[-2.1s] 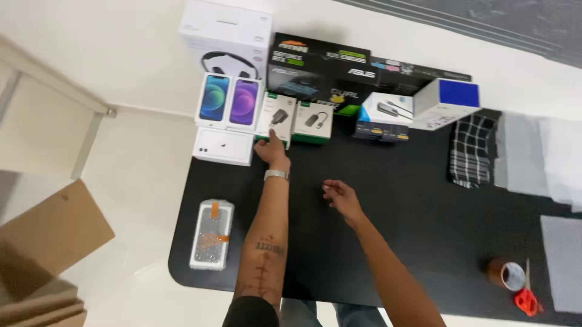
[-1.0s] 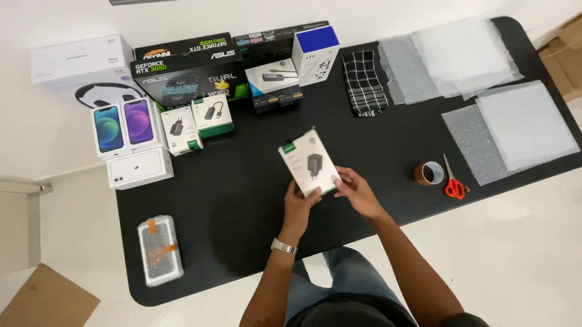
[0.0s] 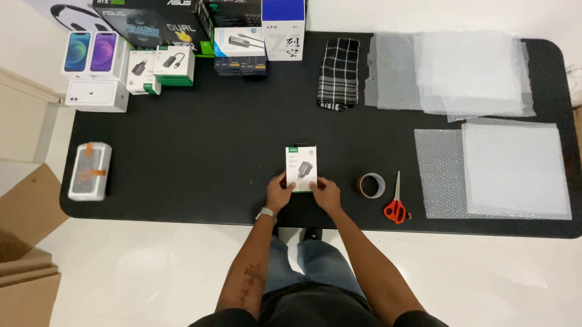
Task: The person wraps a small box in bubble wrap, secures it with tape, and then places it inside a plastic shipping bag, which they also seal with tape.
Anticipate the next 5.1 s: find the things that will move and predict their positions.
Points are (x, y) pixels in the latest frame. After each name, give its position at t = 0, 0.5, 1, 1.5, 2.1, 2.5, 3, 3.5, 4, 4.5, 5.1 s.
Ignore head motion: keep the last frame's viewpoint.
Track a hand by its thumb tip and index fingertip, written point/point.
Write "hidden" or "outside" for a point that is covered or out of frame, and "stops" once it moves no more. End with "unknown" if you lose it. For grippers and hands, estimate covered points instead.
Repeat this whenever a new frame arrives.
small bubble wrap sheet: hidden hidden hidden hidden (477, 99) (470, 106) (494, 103) (500, 104) (482, 135) (455, 140) (306, 154)
pile of bubble wrap sheets: (471, 73) (471, 73) (471, 73) (471, 73) (471, 73) (466, 68) (473, 64) (462, 66) (465, 61) (476, 64) (476, 64)
left hand: (297, 181)/(287, 171) (293, 178)/(285, 168) (369, 186)/(373, 175) (432, 103)/(434, 98) (431, 115)/(427, 114) (440, 111)/(454, 88) (453, 95)/(457, 73) (439, 98)/(447, 82) (443, 94)/(449, 71) (406, 154)/(401, 157) (268, 161)/(261, 148)
right hand: (308, 182)/(315, 177) (312, 182)/(319, 176) (399, 198)/(409, 195) (415, 172)/(420, 165) (444, 109)/(437, 117) (442, 116)/(437, 123) (450, 121)/(448, 124) (448, 127)/(444, 131) (448, 179)/(445, 179) (426, 177)/(421, 176) (347, 179)/(353, 179)

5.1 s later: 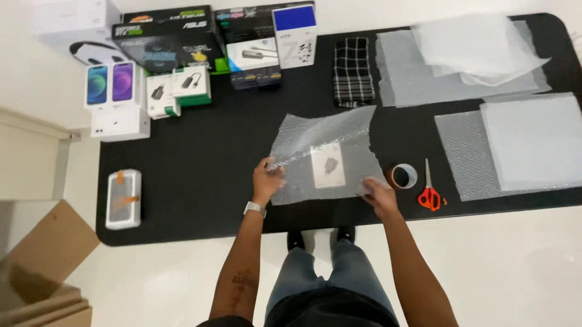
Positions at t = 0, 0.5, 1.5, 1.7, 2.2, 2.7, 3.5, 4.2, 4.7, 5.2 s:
white and green charger box: (327, 165) (323, 166) (374, 174) (375, 176) (321, 169) (312, 164) (311, 164) (309, 163) (312, 158) (310, 158)
small bubble wrap sheet: (326, 156) (270, 178) (307, 176) (307, 176) (307, 176) (307, 176) (307, 176) (308, 174) (314, 179) (313, 181)
left hand: (286, 168)/(277, 156) (239, 198)/(231, 193) (311, 205)/(302, 181) (343, 183)/(326, 168) (303, 174)/(291, 167) (297, 173)/(288, 168) (299, 175)/(288, 167) (303, 166)/(296, 130) (302, 162)/(298, 148) (299, 160)/(290, 149)
right hand: (364, 175)/(369, 175) (340, 178)/(348, 171) (365, 194)/(386, 177) (370, 200)/(391, 169) (332, 174)/(346, 162) (324, 166)/(337, 162) (326, 166)/(337, 162) (311, 158)/(313, 133) (321, 155)/(323, 144) (326, 163)/(340, 142)

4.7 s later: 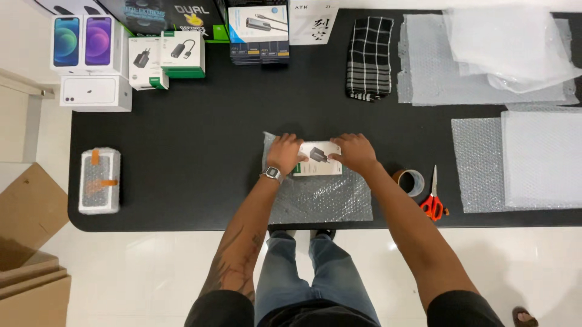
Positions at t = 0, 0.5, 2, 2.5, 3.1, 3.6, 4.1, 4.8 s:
white and green charger box: (318, 159) (316, 160) (309, 157) (245, 150) (237, 105) (275, 144) (302, 165) (311, 161)
small bubble wrap sheet: (319, 184) (318, 187) (312, 179) (312, 176) (321, 158) (311, 174) (310, 182) (311, 179)
left hand: (306, 160)/(303, 145) (303, 159)/(295, 145) (303, 162)/(288, 151) (227, 154)/(219, 149) (211, 119)/(206, 109) (258, 152)/(250, 147) (293, 163)/(281, 160) (302, 164)/(291, 169)
right hand: (328, 157)/(332, 143) (333, 166)/(350, 144) (320, 168)/(337, 163) (323, 142)/(324, 129) (326, 188)/(328, 182) (313, 214)/(314, 208) (310, 224)/(322, 210) (325, 182)/(340, 169)

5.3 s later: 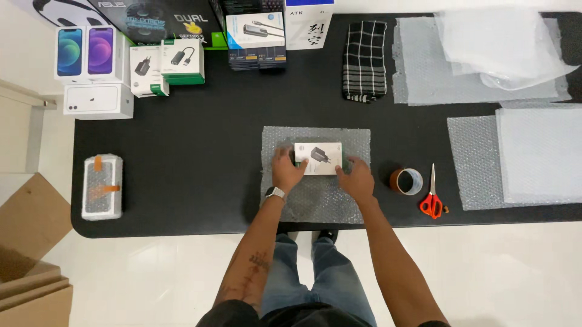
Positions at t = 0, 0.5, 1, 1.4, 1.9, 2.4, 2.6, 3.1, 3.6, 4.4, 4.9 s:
brown tape roll: (406, 181) (406, 181) (406, 181) (406, 181) (406, 181) (406, 181) (406, 181) (406, 181) (406, 181) (505, 206) (511, 209)
left hand: (308, 157)/(291, 152) (314, 153)/(310, 142) (314, 153)/(311, 143) (316, 155)/(315, 118) (314, 157)/(313, 144) (317, 157)/(314, 144) (316, 155)/(313, 141) (340, 197)/(339, 189) (399, 192)/(400, 173) (491, 234)/(514, 186) (487, 231)/(541, 192)
right hand: (335, 166)/(347, 160) (337, 135)/(339, 126) (337, 133)/(338, 126) (335, 136)/(336, 132) (336, 156)/(337, 146) (334, 160)/(337, 146) (332, 161)/(337, 142) (350, 215)/(361, 202) (381, 221)/(384, 213) (522, 217)/(543, 199) (537, 215)/(543, 219)

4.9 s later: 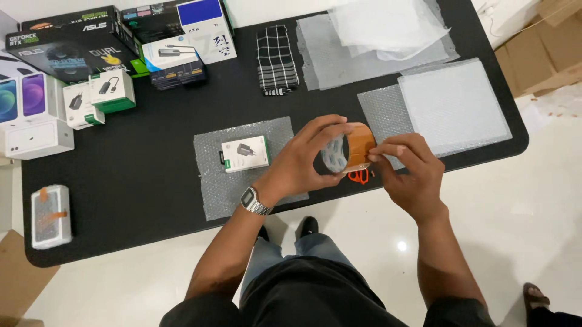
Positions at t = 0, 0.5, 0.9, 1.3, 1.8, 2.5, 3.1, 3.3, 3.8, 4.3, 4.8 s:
brown tape roll: (346, 149) (331, 141) (325, 157) (325, 159) (320, 159) (314, 169) (322, 178) (321, 180) (325, 163) stops
red-handled scissors: (359, 175) (359, 175) (359, 175) (359, 175) (359, 175) (359, 175) (359, 175) (359, 175) (359, 164) (387, 161) (377, 164)
left hand: (342, 175)/(355, 127) (328, 170)/(344, 120) (327, 184)/(339, 136) (329, 190)/(333, 137) (323, 185)/(326, 138) (319, 190)/(322, 143) (324, 192)/(339, 160) (326, 193)/(334, 156) (335, 187)/(333, 138) (328, 183)/(335, 135) (330, 191)/(339, 140)
right hand: (371, 150)/(372, 151) (343, 150)/(351, 133) (343, 145)/(345, 152) (343, 143)/(342, 150) (341, 145)/(341, 151) (333, 151)/(329, 144) (350, 160)/(364, 129) (373, 131)/(386, 112) (357, 174)/(368, 169) (389, 190)/(380, 154) (382, 206)/(372, 161)

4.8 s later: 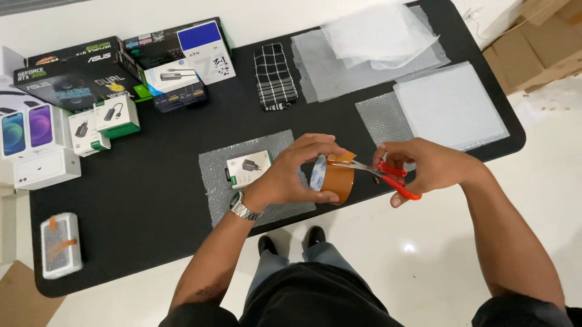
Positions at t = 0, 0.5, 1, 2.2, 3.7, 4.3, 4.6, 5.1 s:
small bubble wrap sheet: (246, 184) (246, 184) (246, 184) (246, 184) (266, 189) stops
brown tape roll: (332, 178) (334, 180) (336, 173) (323, 165) (333, 166) stops
red-handled scissors: (382, 174) (382, 171) (362, 174) (369, 174) stops
small piece of brown tape: hidden hidden (349, 147) (320, 144) (263, 171) (259, 170) (264, 168) (260, 159)
left hand: (339, 203)/(344, 153) (337, 206)/(342, 156) (349, 187)/(354, 148) (321, 155)/(314, 139) (256, 149)/(253, 147) (256, 175)/(254, 159) (257, 187)/(254, 161) (261, 190)/(257, 162)
right hand: (390, 213)/(376, 170) (388, 201)/(384, 170) (357, 185)/(361, 178) (323, 153)/(325, 149) (264, 198)/(258, 179) (258, 197)/(254, 178) (266, 172)/(264, 163) (260, 158)/(260, 153)

